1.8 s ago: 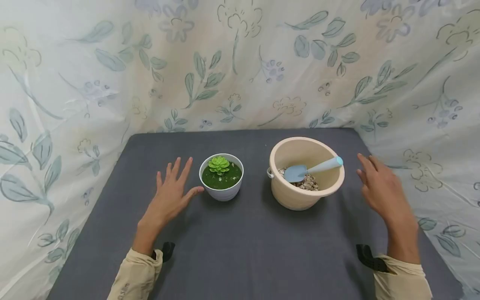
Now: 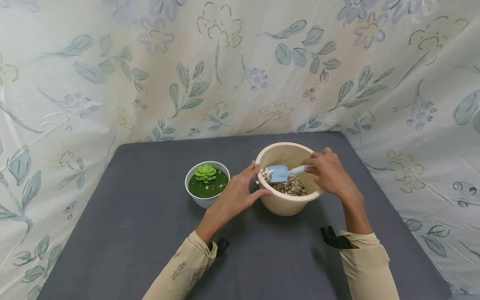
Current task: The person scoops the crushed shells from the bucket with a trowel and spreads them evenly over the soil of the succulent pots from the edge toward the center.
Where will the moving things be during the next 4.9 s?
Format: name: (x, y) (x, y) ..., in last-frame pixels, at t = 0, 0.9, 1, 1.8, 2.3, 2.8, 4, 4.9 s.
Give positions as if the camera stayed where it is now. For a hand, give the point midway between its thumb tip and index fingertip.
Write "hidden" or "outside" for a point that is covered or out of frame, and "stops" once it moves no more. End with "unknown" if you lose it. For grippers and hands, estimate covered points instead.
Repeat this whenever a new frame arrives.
light blue trowel: (291, 172) (308, 168) (311, 167) (259, 162) (223, 164) (216, 159) (238, 148) (305, 165)
left hand: (267, 178) (264, 177) (256, 174) (197, 179) (197, 179) (197, 180) (197, 182) (268, 175)
right hand: (304, 168) (329, 167) (333, 166) (277, 159) (236, 158) (227, 156) (255, 145) (316, 162)

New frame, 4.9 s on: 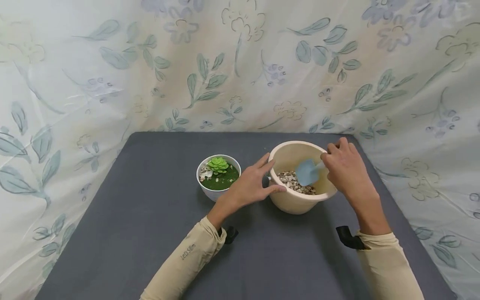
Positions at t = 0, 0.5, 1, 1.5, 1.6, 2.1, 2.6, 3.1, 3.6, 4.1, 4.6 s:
light blue trowel: (319, 167) (303, 174) (303, 173) (319, 167) (321, 167) (310, 159) (266, 156) (232, 157) (225, 153) (231, 148) (312, 150)
left hand: (281, 173) (283, 176) (284, 177) (284, 176) (284, 176) (269, 172) (217, 173) (207, 175) (207, 175) (203, 174) (204, 161)
right hand: (331, 164) (313, 170) (316, 169) (337, 164) (341, 164) (333, 157) (286, 153) (248, 151) (235, 150) (248, 144) (333, 147)

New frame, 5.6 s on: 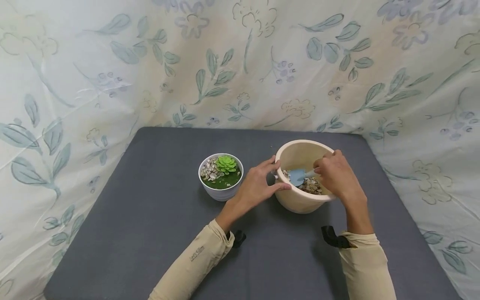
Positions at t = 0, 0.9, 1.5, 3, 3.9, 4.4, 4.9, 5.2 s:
light blue trowel: (308, 174) (320, 172) (332, 167) (237, 162) (232, 153) (274, 145) (330, 157) (328, 169)
left hand: (288, 174) (287, 175) (286, 174) (209, 173) (209, 171) (208, 171) (221, 155) (266, 168)
right hand: (320, 170) (341, 169) (359, 165) (252, 156) (244, 149) (294, 143) (349, 155) (340, 164)

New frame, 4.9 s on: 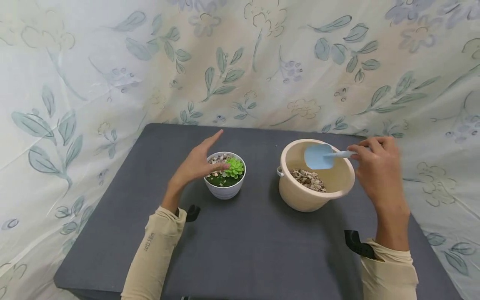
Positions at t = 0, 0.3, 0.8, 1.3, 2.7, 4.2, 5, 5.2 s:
light blue trowel: (336, 154) (334, 166) (325, 170) (318, 175) (335, 162) (236, 151) (278, 139) (320, 139)
left hand: (229, 149) (274, 163) (296, 169) (295, 172) (290, 169) (216, 169) (213, 170) (216, 164)
right hand: (355, 152) (345, 161) (335, 168) (331, 173) (362, 157) (248, 147) (299, 136) (344, 136)

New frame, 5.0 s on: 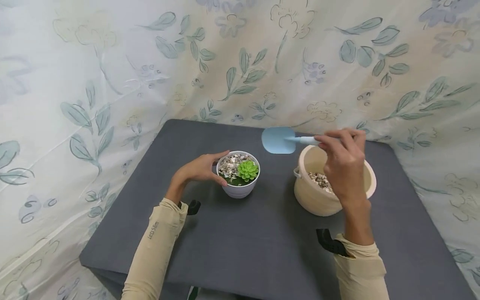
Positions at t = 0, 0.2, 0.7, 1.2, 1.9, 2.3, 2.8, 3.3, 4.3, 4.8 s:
light blue trowel: (299, 140) (342, 143) (363, 165) (355, 175) (337, 175) (346, 174) (363, 169) (341, 154) (256, 160) (251, 153)
left hand: (230, 168) (234, 162) (301, 162) (316, 175) (316, 176) (314, 175) (301, 170) (256, 159) (230, 171) (228, 170)
right hand: (321, 138) (368, 142) (373, 162) (364, 172) (352, 172) (367, 171) (390, 169) (368, 152) (268, 156) (262, 152)

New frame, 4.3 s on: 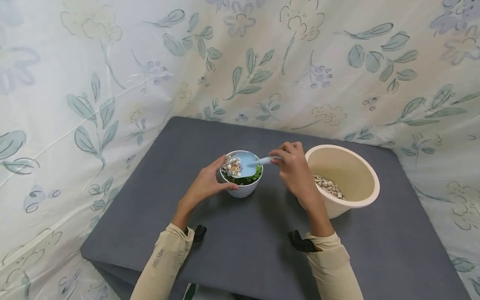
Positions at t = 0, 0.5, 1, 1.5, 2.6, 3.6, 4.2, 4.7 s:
light blue trowel: (260, 161) (255, 154) (326, 147) (362, 173) (345, 178) (350, 176) (367, 172) (321, 154)
left hand: (233, 171) (231, 170) (229, 167) (271, 156) (317, 177) (316, 177) (312, 172) (256, 154)
right hand: (272, 157) (267, 154) (348, 150) (382, 172) (355, 178) (369, 172) (395, 171) (347, 152)

